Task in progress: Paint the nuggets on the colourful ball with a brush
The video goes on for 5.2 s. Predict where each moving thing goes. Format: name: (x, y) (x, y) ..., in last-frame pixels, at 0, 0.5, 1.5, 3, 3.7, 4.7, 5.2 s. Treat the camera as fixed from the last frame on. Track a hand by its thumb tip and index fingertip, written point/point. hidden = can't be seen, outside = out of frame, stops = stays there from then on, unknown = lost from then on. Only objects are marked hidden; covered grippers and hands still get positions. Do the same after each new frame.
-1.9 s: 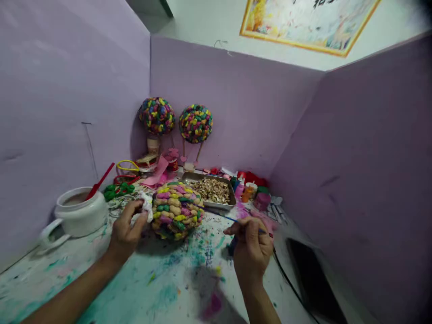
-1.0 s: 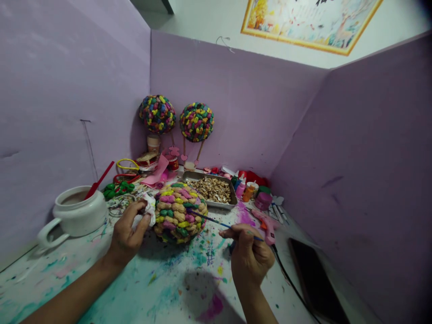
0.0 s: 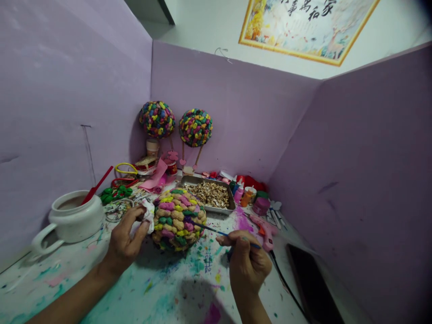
thin blue paintbrush: (223, 234) (229, 231) (238, 231) (203, 215) (225, 226) (278, 228) (261, 229)
crumpled white tissue: (148, 214) (148, 214) (147, 212) (138, 210) stops
partly painted colourful nugget ball: (178, 220) (179, 221) (177, 219) (169, 215) stops
left hand: (145, 221)/(148, 212) (145, 221)/(147, 212) (144, 219)/(144, 211) (137, 214)/(138, 208) (137, 215)/(139, 210) (141, 215)/(139, 209) (142, 215)/(140, 209)
right hand: (242, 234)/(227, 243) (250, 229)/(236, 237) (258, 229)/(240, 239) (221, 217)/(215, 219) (246, 231)/(239, 232) (294, 217)/(283, 227) (267, 217)/(264, 230)

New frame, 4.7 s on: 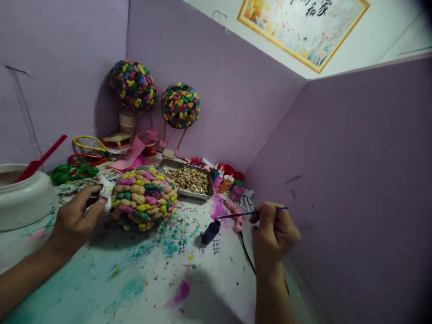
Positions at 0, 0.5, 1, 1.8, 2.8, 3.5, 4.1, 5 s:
thin blue paintbrush: (251, 213) (235, 214) (256, 210) (200, 208) (197, 209) (197, 210) (201, 208) (197, 210)
right hand: (268, 203)/(255, 212) (242, 203)/(238, 215) (271, 200)/(263, 207) (224, 210)/(213, 212) (220, 210)/(209, 213) (220, 209)/(209, 213) (223, 209)/(212, 212) (218, 209)/(207, 213)

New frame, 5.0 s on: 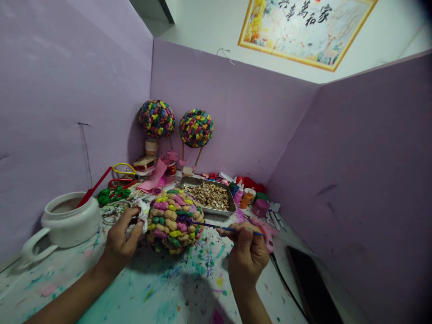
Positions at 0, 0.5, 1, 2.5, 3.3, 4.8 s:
thin blue paintbrush: (225, 229) (234, 230) (227, 216) (230, 218) (225, 225) (225, 228)
right hand: (246, 228)/(235, 232) (259, 230)/(246, 231) (240, 209)/(231, 216) (254, 214)/(242, 218) (236, 225)/(226, 228) (238, 229)/(227, 231)

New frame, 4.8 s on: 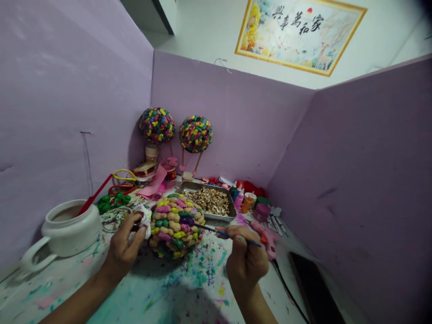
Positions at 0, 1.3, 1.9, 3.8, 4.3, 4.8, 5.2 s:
thin blue paintbrush: (225, 235) (231, 236) (231, 235) (227, 226) (243, 218) (257, 212) (254, 223)
right hand: (237, 235)/(227, 238) (250, 234)/(238, 237) (249, 232)/(237, 237) (241, 225)/(230, 222) unknown

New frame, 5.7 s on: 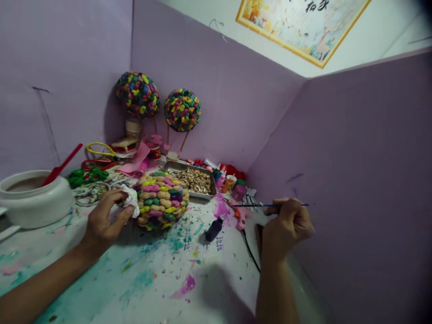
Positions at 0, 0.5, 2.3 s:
thin blue paintbrush: (269, 205) (244, 214) (239, 209)
crumpled white tissue: (130, 200) (127, 196) (109, 189)
partly painted colourful nugget ball: (161, 201) (159, 198) (144, 189)
left hand: (132, 207)/(130, 200) (126, 203)/(126, 196) (117, 192)/(113, 191)
right hand: (292, 198)/(271, 204) (255, 204)/(245, 212) (266, 204)/(251, 210)

